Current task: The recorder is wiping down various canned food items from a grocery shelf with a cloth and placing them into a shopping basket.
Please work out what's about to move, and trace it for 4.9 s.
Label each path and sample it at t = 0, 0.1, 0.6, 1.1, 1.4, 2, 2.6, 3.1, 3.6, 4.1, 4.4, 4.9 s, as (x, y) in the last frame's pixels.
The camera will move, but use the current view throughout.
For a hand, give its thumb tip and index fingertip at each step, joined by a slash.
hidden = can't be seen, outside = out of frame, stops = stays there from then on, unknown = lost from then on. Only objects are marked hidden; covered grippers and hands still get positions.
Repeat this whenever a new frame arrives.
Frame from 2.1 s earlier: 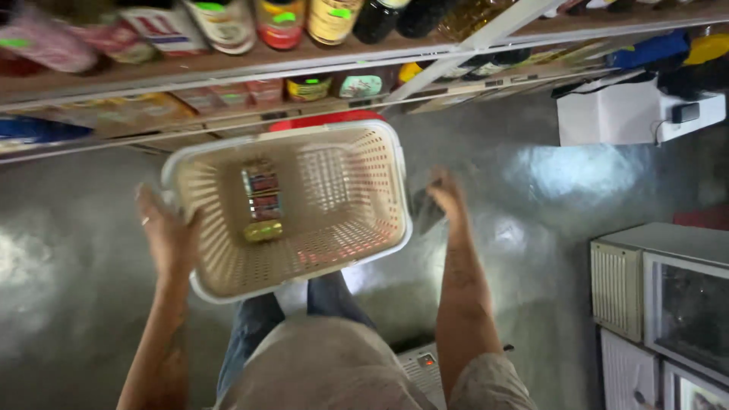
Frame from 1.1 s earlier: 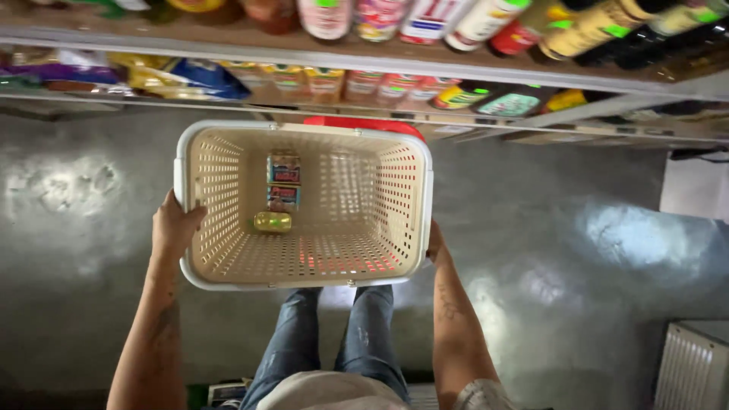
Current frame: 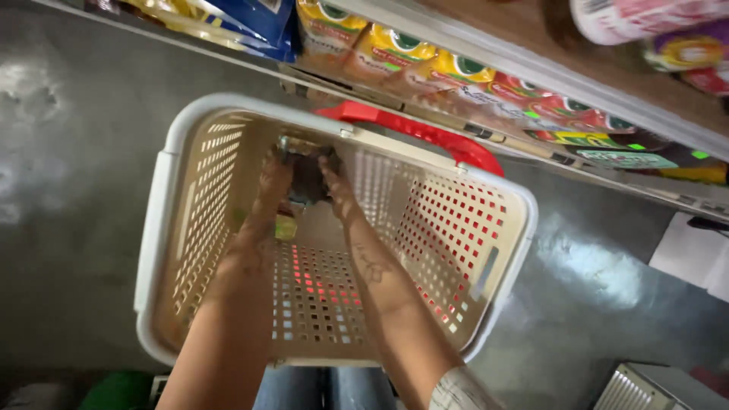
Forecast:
grey cloth: (308, 177) (312, 180) (315, 178) (539, 246) hidden hidden hidden hidden hidden hidden hidden hidden
blue Prem can with gold lid: (298, 150) (301, 152) (298, 168) (386, 198) hidden hidden hidden hidden hidden hidden hidden hidden
left hand: (294, 155)/(276, 149) (310, 159)/(282, 153) (280, 157)/(288, 159) (363, 218)/(329, 128) unknown
right hand: (325, 179)/(329, 159) (315, 156)/(325, 151) (313, 172)/(332, 160) (628, 241)/(641, 189) unknown

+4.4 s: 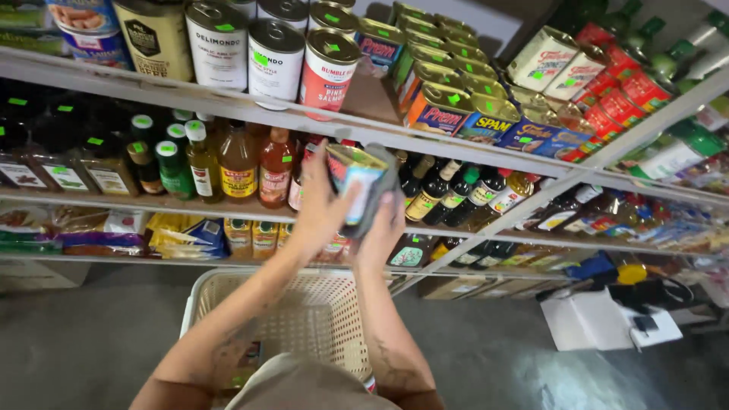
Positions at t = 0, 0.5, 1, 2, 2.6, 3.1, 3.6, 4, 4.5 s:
grey cloth: (379, 188) (347, 199) (372, 197) (343, 196) (365, 192) (394, 210) (352, 191) (349, 204) (332, 202)
blue Prem can with gold lid: (353, 182) (334, 174) (347, 216) (346, 223) (335, 201) (361, 201) (335, 206) (322, 178) (333, 186)
left hand: (358, 184)/(327, 141) (320, 176)/(338, 174) (347, 225)/(344, 186) (362, 262)/(352, 213) (340, 192)/(331, 184) (368, 206)/(351, 183) (350, 231)/(343, 206) (321, 175)/(332, 188) (363, 233)/(337, 189)
right hand: (383, 189)/(388, 176) (332, 216)/(346, 186) (386, 182)/(369, 173) (335, 214)/(329, 195) (371, 206)/(373, 184) (396, 194)/(399, 183) (334, 216)/(337, 195) (326, 231)/(338, 216) (317, 217)/(318, 197)

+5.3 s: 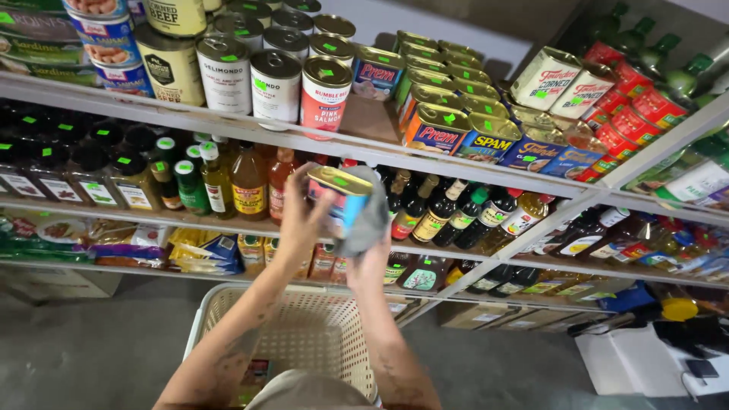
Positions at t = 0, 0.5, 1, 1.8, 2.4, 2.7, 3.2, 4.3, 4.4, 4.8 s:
grey cloth: (369, 216) (345, 213) (335, 210) (434, 171) (408, 136) (406, 137) (383, 139) (382, 146) stops
blue Prem can with gold lid: (338, 199) (313, 207) (306, 185) (406, 138) (389, 108) (386, 110) (381, 99) (381, 75) stops
left hand: (336, 194)/(313, 166) (271, 165)/(314, 181) (288, 189)/(290, 161) (389, 143)/(380, 103) (378, 126)/(370, 76) (372, 122)/(368, 87) (369, 118)/(378, 89) (383, 90)/(357, 85) (383, 88)/(357, 85) (386, 82)/(359, 84)
right hand: (365, 220)/(377, 204) (313, 225)/(334, 169) (351, 218)/(346, 209) (404, 159)/(455, 143) (397, 139)/(415, 106) (400, 135)/(417, 108) (377, 151)/(388, 123) (377, 112)/(383, 112) (377, 116)/(384, 113) (374, 114)/(387, 102)

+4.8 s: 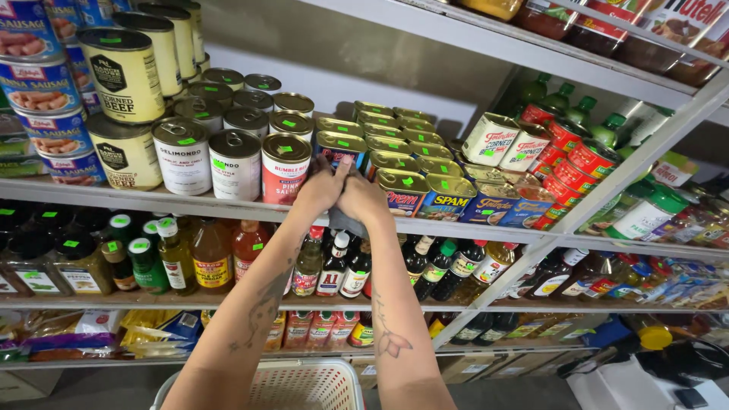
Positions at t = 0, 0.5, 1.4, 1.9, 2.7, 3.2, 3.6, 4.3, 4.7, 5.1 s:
grey cloth: (346, 220) (345, 218) (280, 391) outside outside (275, 351) (255, 292) (308, 254) (282, 266) (295, 299)
blue Prem can with gold lid: (339, 150) (340, 147) hidden hidden hidden hidden (294, 133) stops
blue Prem can with gold lid: hidden hidden outside outside outside (234, 358) (241, 326) (259, 252) (249, 258) (261, 269)
left hand: (344, 157)/(319, 159) (345, 153)/(320, 158) (276, 368)/(277, 363) outside outside (225, 380)/(245, 323) (256, 282)/(258, 259) (276, 252)/(265, 240) (251, 260)/(260, 255) (287, 272)/(248, 249)
right hand: (332, 190)/(345, 176) (333, 188)/(346, 173) (275, 366)/(286, 359) outside outside (257, 337)/(276, 324) (263, 280)/(253, 253) (284, 261)/(300, 228) (254, 288)/(264, 250) (279, 299)/(313, 271)

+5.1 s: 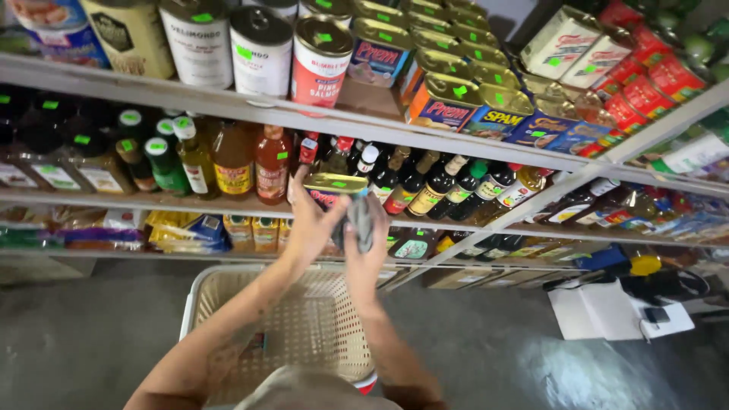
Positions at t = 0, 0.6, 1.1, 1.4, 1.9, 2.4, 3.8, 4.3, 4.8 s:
grey cloth: (357, 223) (332, 212) (361, 202) (348, 203) (357, 210) (324, 212) (377, 220) (351, 235) (355, 233)
blue Prem can with gold lid: (335, 196) (324, 197) (334, 206) (329, 190) (332, 187) (323, 185) (356, 204) (348, 203) (341, 202)
left hand: (345, 196)/(304, 169) (312, 184)/(331, 181) (318, 175)/(337, 174) (337, 178)/(322, 167) (357, 195)/(309, 150) (323, 183)/(307, 151) (363, 202)/(323, 170) (357, 261)/(352, 179) (303, 187)/(349, 188)
right hand: (342, 222)/(373, 199) (329, 209)/(335, 185) (361, 190)/(366, 180) (337, 200)/(373, 172) (350, 202)/(358, 185) (307, 225)/(327, 179) (363, 211)/(390, 201) (351, 226)/(347, 208) (342, 232)/(350, 204)

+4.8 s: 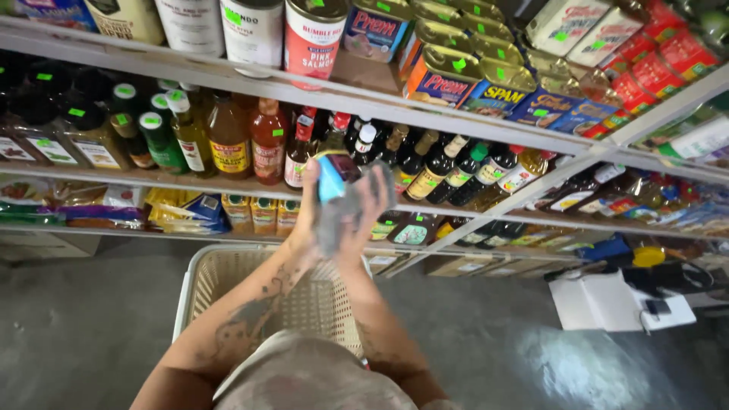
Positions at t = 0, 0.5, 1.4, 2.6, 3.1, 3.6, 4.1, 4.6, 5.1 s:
grey cloth: (351, 211) (342, 210) (365, 181) (372, 183) (332, 202) (339, 200) (350, 178) (382, 178) (348, 165)
blue Prem can with gold lid: (336, 177) (336, 174) (330, 191) (341, 174) (333, 176) (324, 179) (320, 186) (326, 171) (319, 180)
left hand: (299, 165)/(346, 168) (346, 214)/(326, 151) (302, 156)/(339, 174) (335, 163)/(334, 161) (326, 202)/(328, 166) (340, 188)/(333, 159) (324, 146)/(314, 158) (307, 143)/(321, 158) (339, 196)/(319, 156)
right hand: (337, 209)/(346, 182) (329, 192)/(332, 163) (358, 172)/(372, 145) (336, 200)/(359, 166) (333, 188)/(330, 178) (333, 190)/(345, 183) (329, 184)/(343, 157) (375, 185)/(396, 175) (336, 176)/(343, 158)

